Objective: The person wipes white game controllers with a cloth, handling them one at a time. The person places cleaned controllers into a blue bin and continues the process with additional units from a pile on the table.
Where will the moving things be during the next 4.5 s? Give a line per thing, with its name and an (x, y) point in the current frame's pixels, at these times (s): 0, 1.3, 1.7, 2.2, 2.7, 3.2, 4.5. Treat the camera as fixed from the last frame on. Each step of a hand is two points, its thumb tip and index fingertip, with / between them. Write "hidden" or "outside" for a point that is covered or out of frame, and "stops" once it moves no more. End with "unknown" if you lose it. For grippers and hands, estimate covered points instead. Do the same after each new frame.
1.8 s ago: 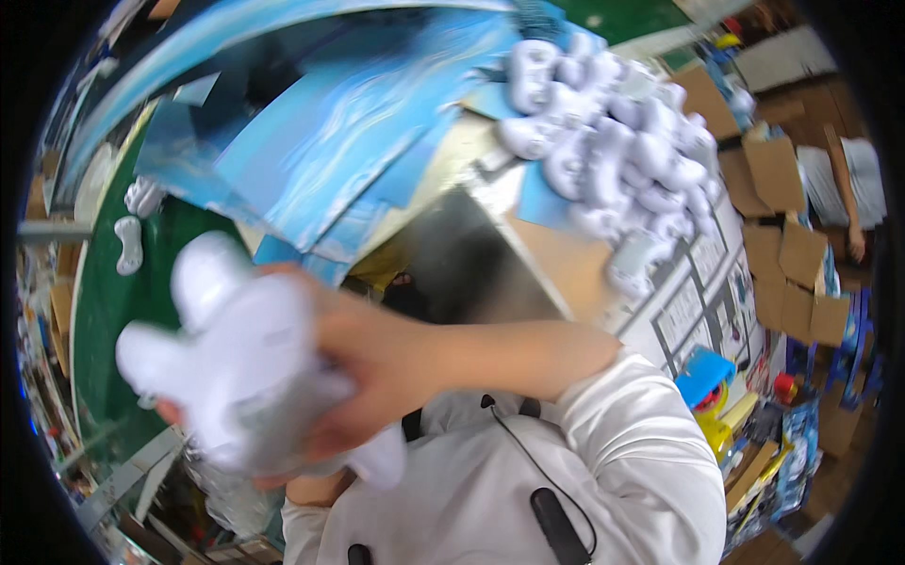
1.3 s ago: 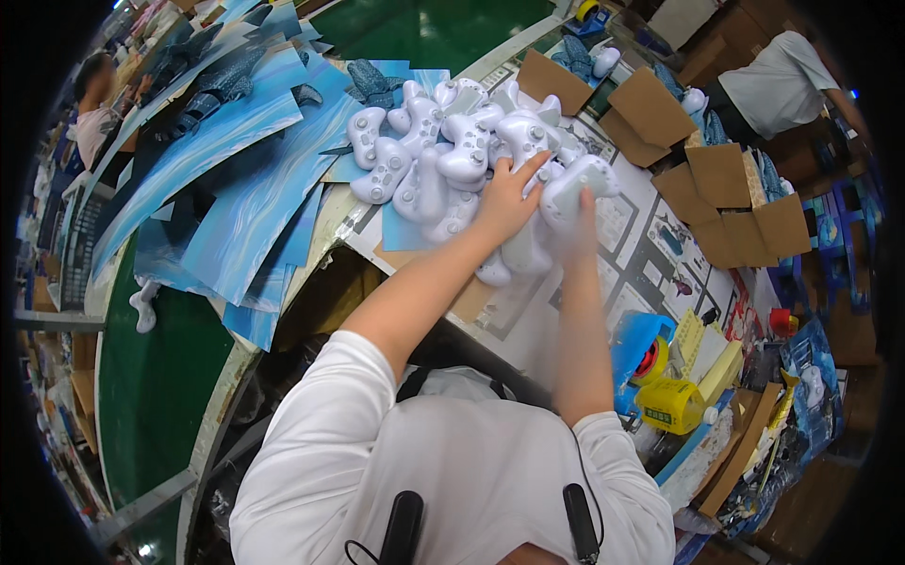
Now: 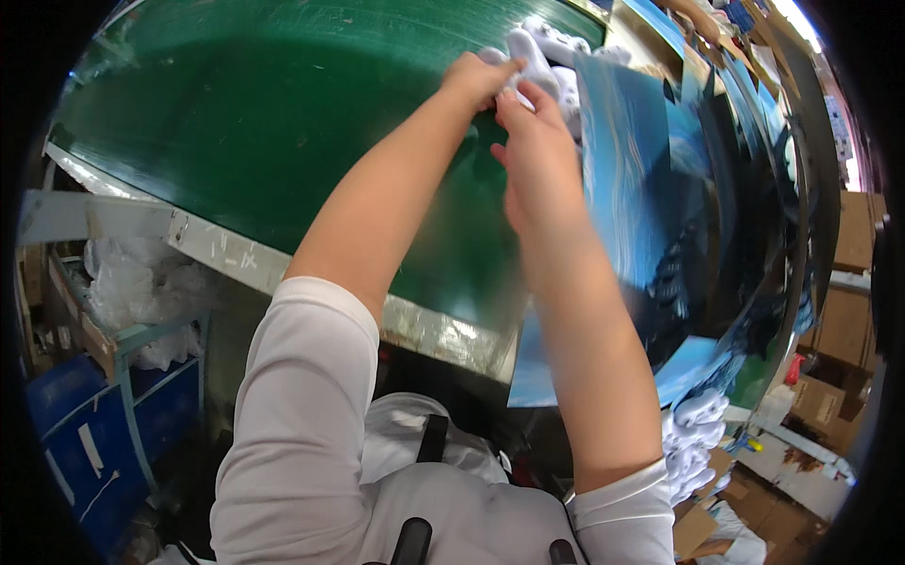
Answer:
white game controller: (532, 64) (449, 94) (458, 143) (421, 125) (471, 153) (380, 284) hidden
white game controller: hidden (491, 4) (554, 42) (530, 57) (454, 74) outside hidden
left hand: (526, 64)/(495, 87) (410, 58)/(456, 66) (436, 110)/(454, 114) (385, 100)/(417, 99) (431, 108)/(477, 112) (311, 302)/(359, 160) (682, 473)/(702, 462)
right hand: (501, 85)/(512, 80) (472, 12)/(505, 25) (551, 28)/(588, 38) (521, 52)/(557, 44) (441, 84)/(476, 57) (436, 119)/outside (706, 434)/(717, 430)

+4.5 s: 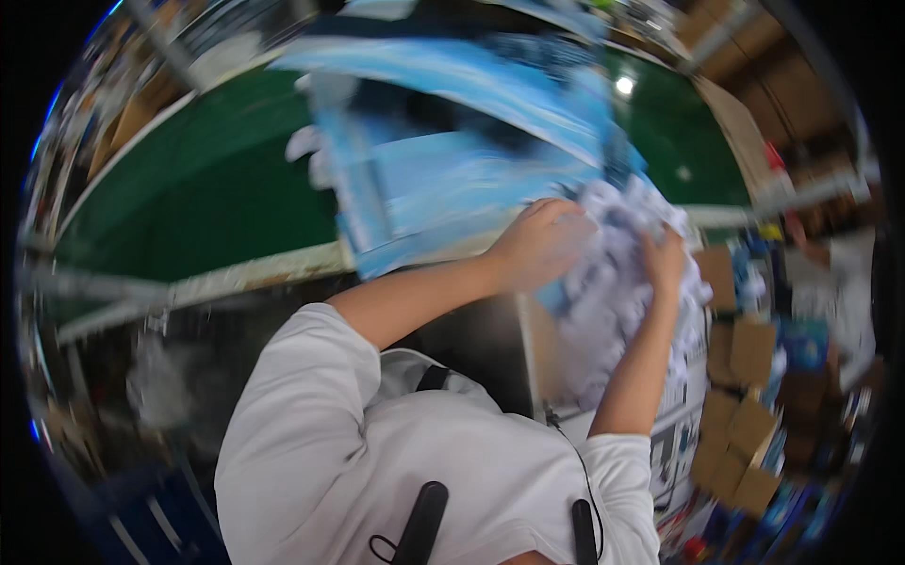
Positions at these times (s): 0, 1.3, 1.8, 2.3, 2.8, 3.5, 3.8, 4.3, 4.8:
white game controller: hidden (313, 131) (293, 133) (237, 165) (285, 158) (321, 164) (299, 158) (459, 166) (619, 189)
white game controller: hidden (291, 76) (326, 94) (323, 101) (311, 124) (219, 137) (420, 257) (646, 324) (614, 389)
white game controller: hidden (343, 122) (309, 140) (279, 159) (320, 158) (326, 199) (311, 195) (452, 237) hidden
left hand: (574, 257)/(589, 232) (348, 146)/(336, 138) (333, 134)/(320, 125) (276, 157)/(266, 148) (319, 184)/(314, 149) (325, 185)/(315, 156) (324, 173)/(319, 150) (451, 233)/(490, 122) (617, 211)/(617, 177)
right hand: (644, 232)/(661, 223) (272, 86)/(300, 73) (306, 107)/(337, 90) (304, 114)/(336, 91) (295, 136)/(329, 118) (214, 187)/(232, 140) (381, 298)/(418, 243) (626, 326)/(657, 327) (606, 394)/(639, 393)

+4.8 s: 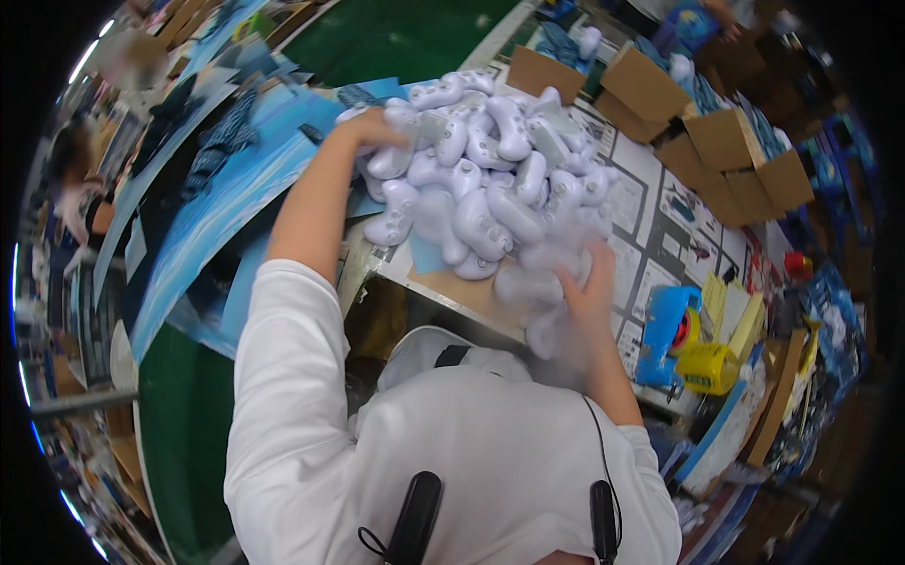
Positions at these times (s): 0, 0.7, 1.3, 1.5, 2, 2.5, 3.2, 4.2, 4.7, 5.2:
white game controller: (549, 333) (572, 304) (613, 308) (607, 316) (607, 316) (607, 316) (607, 316) (607, 316) (615, 311) (632, 317)
small grey cloth: hidden hidden (706, 332) (706, 332) (706, 332) (728, 326) (738, 304) (690, 299) (668, 317) (677, 313)
left hand: (408, 143)/(390, 116) (142, 411)/(157, 441) (563, 293)/(606, 282) (612, 296)/(600, 268) (661, 313)/(671, 291) (720, 333)/(718, 323) (739, 305)/(736, 298) (693, 296)/(692, 290) (625, 312)/(615, 286) (652, 330)/(642, 305)
right hand: (555, 272)/(584, 241) (542, 317)/(589, 308) (588, 328)/(615, 317) (621, 366)/(626, 355) (777, 391)/(778, 386) (756, 414)/(761, 408) (738, 328)/(740, 325) (700, 304)/(705, 290) (681, 306)/(680, 295) (675, 324)/(683, 302)

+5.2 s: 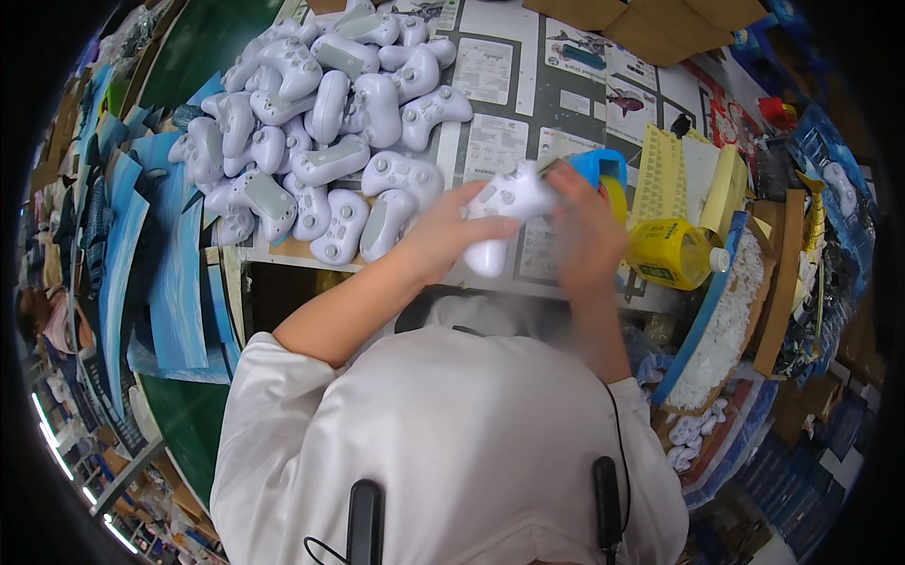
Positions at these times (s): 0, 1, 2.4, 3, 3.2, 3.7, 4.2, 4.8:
white game controller: (502, 212) (486, 172) (504, 196) (489, 175) (500, 188) (483, 177) (490, 186) (482, 193)
small grey cloth: (561, 191) (538, 140) (569, 152) (556, 110) (558, 132) (561, 162) (563, 192) (529, 158)
left hand: (514, 228)/(512, 193) (498, 197)/(475, 148) (493, 175)/(503, 143) (509, 144)/(495, 129) (517, 165)/(501, 145) (495, 143)/(486, 130) (491, 143)/(505, 124) (503, 187)/(478, 136)
right hand: (558, 209)/(556, 175) (516, 206)/(519, 155) (564, 164)/(568, 108) (523, 183)/(534, 120) (551, 169)/(569, 106) (525, 166)/(516, 116) (590, 128)/(569, 130) (539, 170)/(531, 130)

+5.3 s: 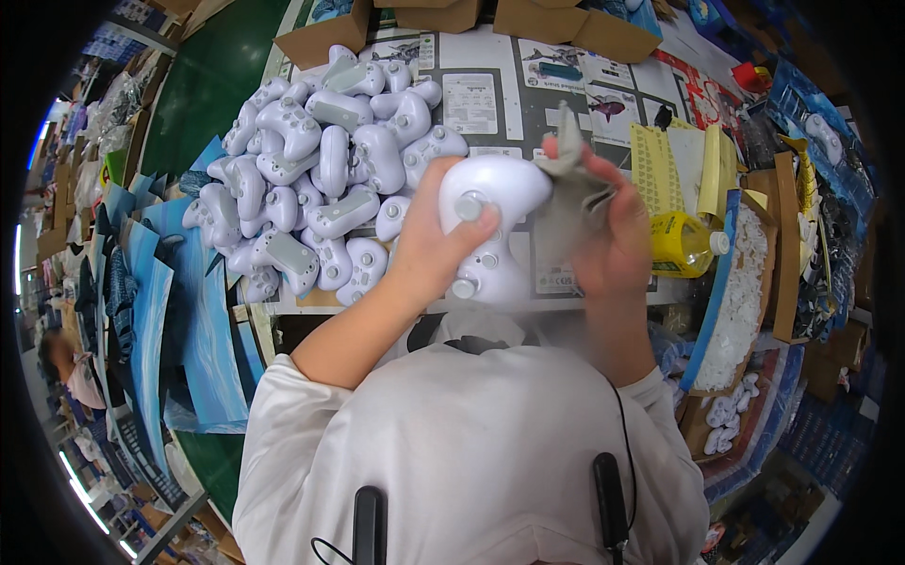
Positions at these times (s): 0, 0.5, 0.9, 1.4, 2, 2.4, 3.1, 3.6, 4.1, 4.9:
white game controller: (489, 226) (485, 223) (482, 215) (482, 222) (498, 224) (480, 204) (476, 181) (454, 161) (504, 190) (690, 300)
small grey cloth: (568, 198) (520, 192) (523, 205) (521, 195) (526, 168) (557, 235) (516, 207) (543, 237) (571, 269) (684, 384)
left hand: (498, 213)/(477, 170) (503, 216)/(476, 170) (495, 211)/(465, 170) (504, 232)/(469, 175) (493, 180)/(494, 167) (464, 166)/(480, 152) (458, 143)/(480, 139) (418, 128)/(461, 114) (484, 154)/(487, 129) (706, 291)/(712, 268)
right hand: (607, 193)/(580, 158) (536, 180)/(518, 155) (524, 176)/(511, 155) (528, 176)/(512, 155) (533, 191)/(524, 144) (569, 241)/(559, 205) (520, 257)/(507, 227) (489, 298)/(475, 289) (626, 252)/(572, 223) (685, 390)/(700, 370)

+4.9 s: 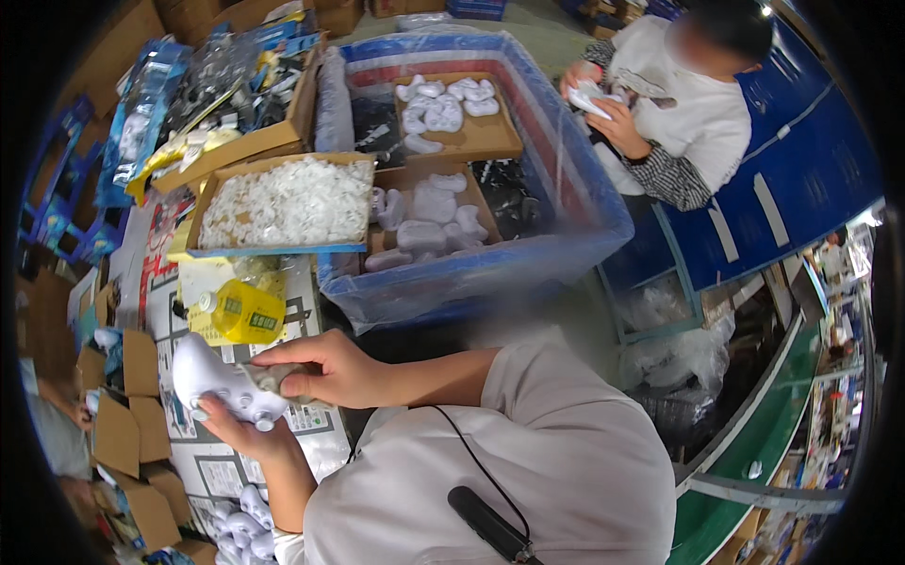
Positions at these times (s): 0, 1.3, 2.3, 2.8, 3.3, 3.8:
white game controller: (226, 384) (416, 178) (432, 176) (531, 206) (594, 234) (604, 225)
small grey cloth: (276, 377) (439, 197) (465, 183) (535, 234) hidden hidden
white game controller: (591, 100) (591, 100) (591, 100) (591, 100) (573, 113) (560, 60)
left hand: (202, 401)/(200, 366) (413, 165)/(380, 161) (430, 166)/(398, 156) (520, 163)/(514, 164) (573, 133)/(566, 137) (554, 92)/(558, 93)
right hand: (279, 376)/(260, 360) (446, 196)/(431, 194) (467, 184)/(455, 182) (553, 214)/(544, 206) (607, 243)/(600, 236) (614, 235)/(605, 225)

